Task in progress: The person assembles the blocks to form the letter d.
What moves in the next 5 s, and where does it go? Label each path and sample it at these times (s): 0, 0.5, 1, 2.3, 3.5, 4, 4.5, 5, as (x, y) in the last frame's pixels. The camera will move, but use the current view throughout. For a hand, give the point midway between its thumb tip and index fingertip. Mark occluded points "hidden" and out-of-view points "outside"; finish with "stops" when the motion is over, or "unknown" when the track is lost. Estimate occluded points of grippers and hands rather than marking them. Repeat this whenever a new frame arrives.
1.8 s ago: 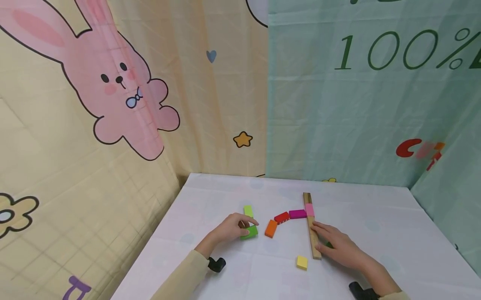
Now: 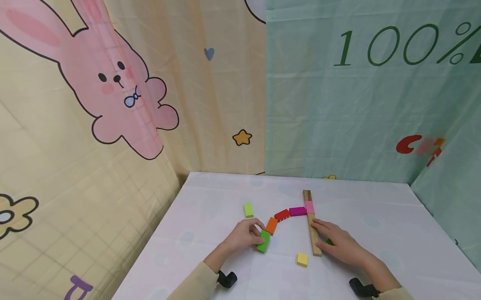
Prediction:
left hand: (264, 237) (268, 240) (268, 243) (266, 237) (246, 207) (248, 208) stops

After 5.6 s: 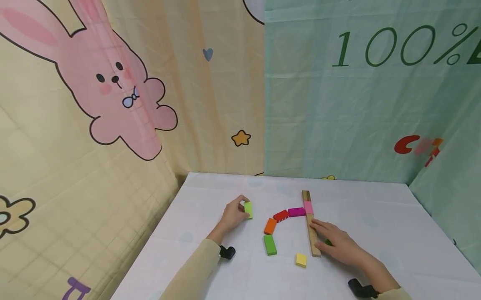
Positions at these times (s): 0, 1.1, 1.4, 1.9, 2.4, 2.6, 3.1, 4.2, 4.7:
lime green rectangular block: (249, 210) (255, 208) (257, 209) (262, 209) (268, 213) (271, 216) (278, 223) (286, 242) (287, 248)
left hand: (248, 209) (251, 207) (254, 207) (259, 208) (266, 212) (269, 214) (276, 221) (287, 241) (288, 247)

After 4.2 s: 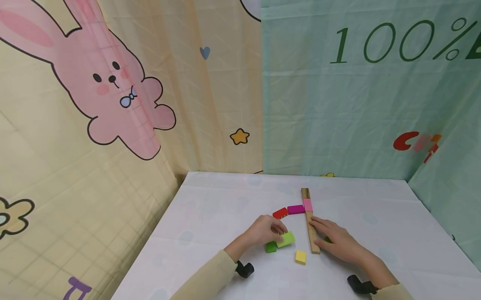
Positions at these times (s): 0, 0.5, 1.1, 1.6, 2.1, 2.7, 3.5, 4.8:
lime green rectangular block: (286, 239) (287, 245) (287, 249) (287, 252) stops
left hand: (286, 238) (288, 245) (286, 247) (286, 249) (284, 248) (281, 253) (280, 257) (276, 238)

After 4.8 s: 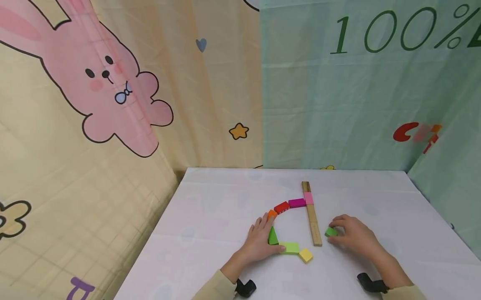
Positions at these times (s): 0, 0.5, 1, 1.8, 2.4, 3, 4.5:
small green square block: (331, 232) (332, 232) (332, 228) (322, 227) (315, 231) (308, 238) (305, 249)
right hand: (329, 237) (329, 238) (328, 232) (319, 231) (312, 235) (305, 242) (301, 254)

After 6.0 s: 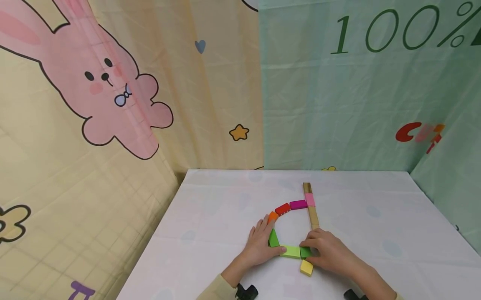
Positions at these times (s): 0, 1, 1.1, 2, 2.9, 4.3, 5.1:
yellow square block: (307, 268) (307, 268) (307, 268) (304, 273) (302, 276) (305, 264) (314, 253)
right hand: (302, 257) (302, 256) (303, 254) (301, 270) (299, 281) (300, 265) (311, 256)

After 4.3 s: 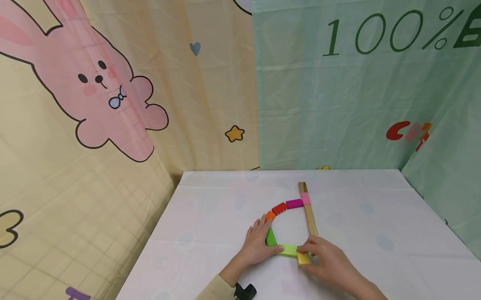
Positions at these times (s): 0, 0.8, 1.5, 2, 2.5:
yellow square block: (304, 259) (312, 249) stops
right hand: (298, 262) (308, 254) stops

